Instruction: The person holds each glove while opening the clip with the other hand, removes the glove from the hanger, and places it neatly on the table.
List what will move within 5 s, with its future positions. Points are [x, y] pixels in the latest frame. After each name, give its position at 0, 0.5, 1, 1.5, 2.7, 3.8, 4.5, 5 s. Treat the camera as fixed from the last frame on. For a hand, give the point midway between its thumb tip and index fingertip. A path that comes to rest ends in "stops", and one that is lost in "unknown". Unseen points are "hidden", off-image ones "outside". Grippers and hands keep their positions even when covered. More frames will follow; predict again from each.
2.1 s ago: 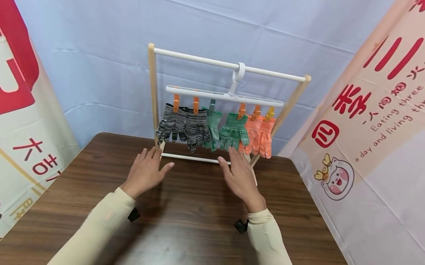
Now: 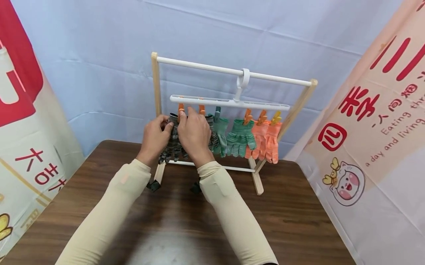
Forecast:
gray striped glove: [173, 138] [176, 140] [179, 139] [180, 142] [141, 175] [132, 184] [137, 185] [147, 192]
left hand: [178, 122] [181, 123] [181, 122] [181, 126] [144, 156] [136, 165] [136, 167] [146, 159]
right hand: [189, 109] [188, 106] [188, 104] [188, 104] [189, 103] [190, 104] [195, 107] [210, 107]

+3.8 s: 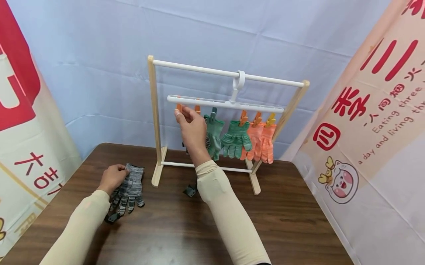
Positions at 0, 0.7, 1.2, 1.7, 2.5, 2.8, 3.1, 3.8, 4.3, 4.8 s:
gray striped glove: [129, 189] [135, 190] [144, 194] stops
gray striped glove: [185, 144] [185, 144] [185, 144] [185, 144] [199, 134] [197, 134] [194, 137] [195, 135] [191, 136] [188, 142]
left hand: [133, 170] [134, 171] [143, 163] [175, 141] [192, 124] [192, 124] [191, 124] [191, 128] [191, 127] [188, 134]
right hand: [184, 108] [189, 112] [203, 111] [207, 114] [208, 115] [207, 115] [206, 114] [201, 107] stops

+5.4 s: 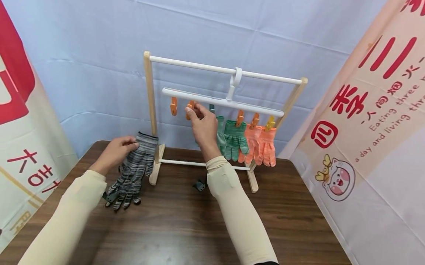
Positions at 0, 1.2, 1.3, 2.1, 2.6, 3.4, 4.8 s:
gray striped glove: [138, 161] [105, 177] [104, 177] [107, 181] [107, 182] [102, 185] [102, 185]
green glove: [221, 136] [221, 136] [221, 136] [221, 136] [221, 136] [221, 136] [201, 139]
left hand: [144, 144] [108, 160] [107, 161] [109, 165] [106, 165] [150, 147] [202, 126]
right hand: [194, 105] [195, 108] [196, 108] [196, 109] [199, 111] [215, 116] [212, 112]

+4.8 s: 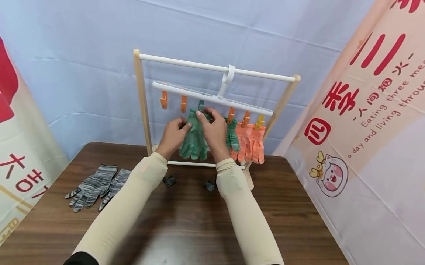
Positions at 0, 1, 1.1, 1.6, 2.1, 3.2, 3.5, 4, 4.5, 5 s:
green glove: [195, 138] [190, 144] [188, 145] [174, 159] [161, 179] [153, 217] [152, 221] [152, 219] [154, 225] [154, 225]
left hand: [196, 124] [192, 132] [190, 133] [176, 146] [163, 164] [156, 197] [156, 201] [154, 198] [158, 193] [176, 185]

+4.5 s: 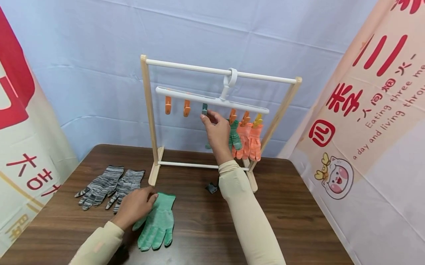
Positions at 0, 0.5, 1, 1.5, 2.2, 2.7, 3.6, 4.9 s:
green glove: [234, 137] [234, 137] [234, 137] [234, 137] [234, 137] [223, 140] [220, 146] [198, 201]
left hand: [163, 196] [180, 188] [195, 174] [202, 165] [213, 142] [222, 130] [223, 134] [200, 184]
right hand: [209, 113] [217, 114] [230, 116] [239, 119] [244, 120] [240, 120] [237, 115] [235, 116]

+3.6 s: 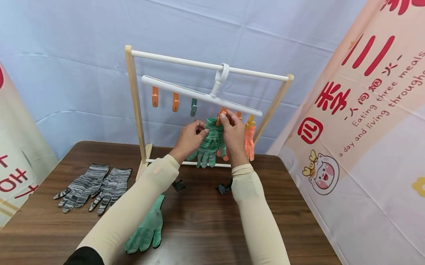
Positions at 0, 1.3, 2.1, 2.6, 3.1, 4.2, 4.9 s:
green glove: [210, 143] [187, 199] [182, 219] stops
left hand: [213, 130] [189, 181] [181, 200] [181, 201] [182, 192] [211, 160] [220, 140]
right hand: [228, 111] [226, 112] [226, 113] [227, 114] [228, 117] [244, 126] [251, 125]

